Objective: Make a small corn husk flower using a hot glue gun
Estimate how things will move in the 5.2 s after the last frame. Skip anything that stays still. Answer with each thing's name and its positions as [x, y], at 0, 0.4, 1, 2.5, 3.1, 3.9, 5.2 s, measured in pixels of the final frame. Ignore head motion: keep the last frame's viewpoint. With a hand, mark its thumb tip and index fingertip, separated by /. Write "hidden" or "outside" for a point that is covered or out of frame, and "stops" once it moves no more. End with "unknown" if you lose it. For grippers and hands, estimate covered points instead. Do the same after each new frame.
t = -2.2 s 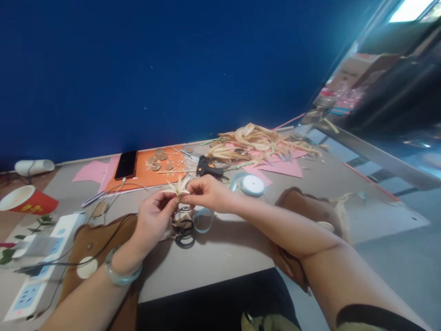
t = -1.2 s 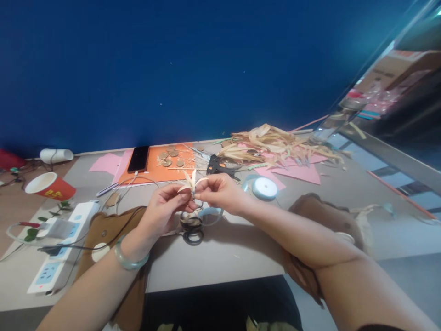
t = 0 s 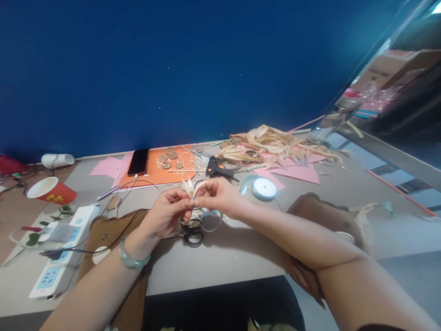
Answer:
small corn husk flower: [190, 189] [191, 188] [186, 181] [185, 184] [181, 188] [184, 189] [180, 190]
left hand: [194, 201]/[187, 203] [196, 200]/[194, 199] [192, 192]/[189, 193] [190, 193]/[184, 196] [194, 196]/[187, 200] stops
right hand: [191, 204]/[196, 201] [191, 200]/[196, 204] [194, 194]/[192, 197] [193, 196]/[196, 198] [194, 196]/[196, 199] [192, 197]/[195, 200] [198, 199]/[194, 200]

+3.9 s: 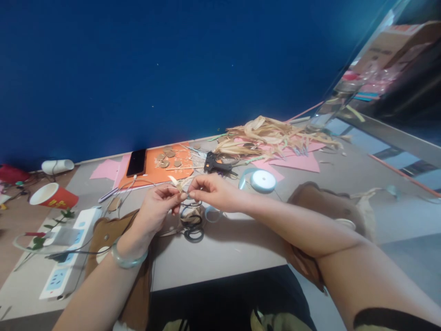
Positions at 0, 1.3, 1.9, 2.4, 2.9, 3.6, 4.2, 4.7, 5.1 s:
light blue ribbon strip: [212, 213] [212, 218] [206, 211] [209, 211] [215, 221] [199, 196] [206, 205] [210, 212] [211, 208]
left hand: [188, 195]/[180, 196] [188, 194]/[182, 195] [188, 192]/[181, 196] [190, 194]/[185, 197] [194, 200]/[184, 201] [189, 194]/[184, 196] [192, 199]/[184, 194] [188, 201]/[187, 203] [187, 195]/[183, 197]
right hand: [189, 194]/[192, 197] [196, 196]/[192, 197] [188, 193]/[187, 198] [192, 192]/[192, 197] [192, 199]/[187, 200] [187, 201]/[189, 198] [188, 197]/[189, 196] [190, 204]/[190, 204] [187, 199]/[192, 198]

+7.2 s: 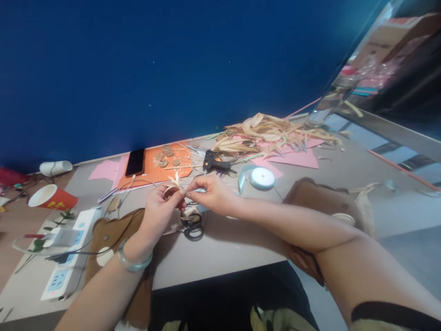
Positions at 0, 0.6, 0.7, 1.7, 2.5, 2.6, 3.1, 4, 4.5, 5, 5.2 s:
small corn husk flower: [177, 185] [179, 185] [178, 187] [176, 183] [181, 181] [180, 182] [181, 179] [180, 179] [179, 178] [185, 183] [189, 186]
light blue ribbon strip: [203, 209] [213, 215] [215, 216] [205, 210] [205, 210] [204, 212] [211, 212] [210, 213] [214, 215] [212, 215] [208, 216]
left hand: [187, 190]/[181, 193] [183, 198]/[186, 196] [183, 198]/[185, 199] [185, 190]/[182, 196] [185, 191]/[180, 193] [186, 189]/[180, 194] [186, 195]/[182, 189] [187, 188]/[182, 193] [186, 191]/[182, 190] [193, 198]/[187, 195] [197, 199]/[190, 198]
right hand: [187, 193]/[186, 196] [187, 199]/[193, 199] [187, 202]/[192, 201] [188, 195]/[188, 197] [186, 197]/[190, 198] [186, 195]/[188, 197] [186, 193]/[192, 198] [188, 189]/[194, 197] [188, 187]/[196, 201] [194, 195]/[192, 198] [198, 197]/[196, 202]

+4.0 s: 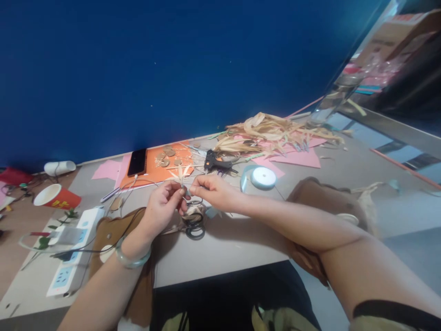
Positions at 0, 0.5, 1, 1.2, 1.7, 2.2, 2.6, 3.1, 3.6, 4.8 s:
small corn husk flower: [181, 178] [180, 177] [186, 182] [190, 185] [184, 185] [182, 187] [182, 187] [182, 187] [183, 187] [185, 183]
left hand: [188, 187]/[183, 192] [188, 190]/[183, 189] [194, 197]/[188, 195] [198, 199]/[191, 197] [195, 200]/[186, 199] [193, 200]/[184, 200] [191, 199]/[183, 201] [191, 200]/[185, 204] [190, 197]/[185, 197] [192, 198]/[187, 194]
right hand: [189, 188]/[195, 197] [189, 187]/[197, 200] [195, 194]/[193, 198] [199, 197]/[197, 201] [190, 203]/[195, 200] [190, 202]/[193, 201] [190, 203]/[193, 200] [188, 204]/[192, 205] [190, 200]/[194, 200] [190, 196]/[195, 195]

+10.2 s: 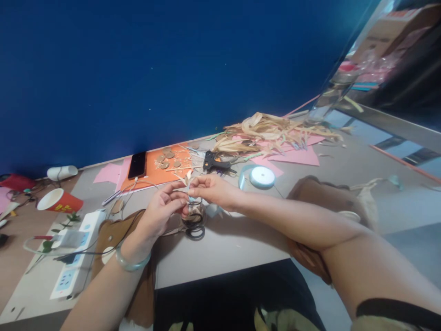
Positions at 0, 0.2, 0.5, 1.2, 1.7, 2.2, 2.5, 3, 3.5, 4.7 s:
small corn husk flower: [187, 181] [187, 181] [186, 183] [186, 182] [186, 182] [184, 181] [184, 180] [176, 175] [174, 173] [168, 171]
light blue ribbon strip: [212, 211] [211, 210] [211, 212] [210, 212] [212, 215] [212, 215] [211, 213] [219, 203] [219, 198] [207, 200]
black hot glue gun: [214, 163] [214, 163] [214, 163] [214, 163] [214, 163] [214, 163] [214, 163] [214, 163] [212, 163] [209, 135]
left hand: [189, 199]/[183, 187] [191, 199]/[183, 190] [191, 200]/[183, 194] [191, 199]/[188, 201] [188, 198]/[184, 198] [188, 197]/[186, 198] [188, 196]/[185, 196] [183, 187]/[179, 190] [183, 188]/[179, 191] [180, 185]/[176, 188]
right hand: [186, 192]/[193, 191] [186, 193]/[192, 192] [186, 196]/[191, 194] [186, 193]/[191, 193] [187, 199]/[189, 196] [190, 197]/[193, 197] [190, 196]/[193, 196] [204, 185]/[204, 182] [222, 167]/[219, 163] [214, 144]/[214, 148]

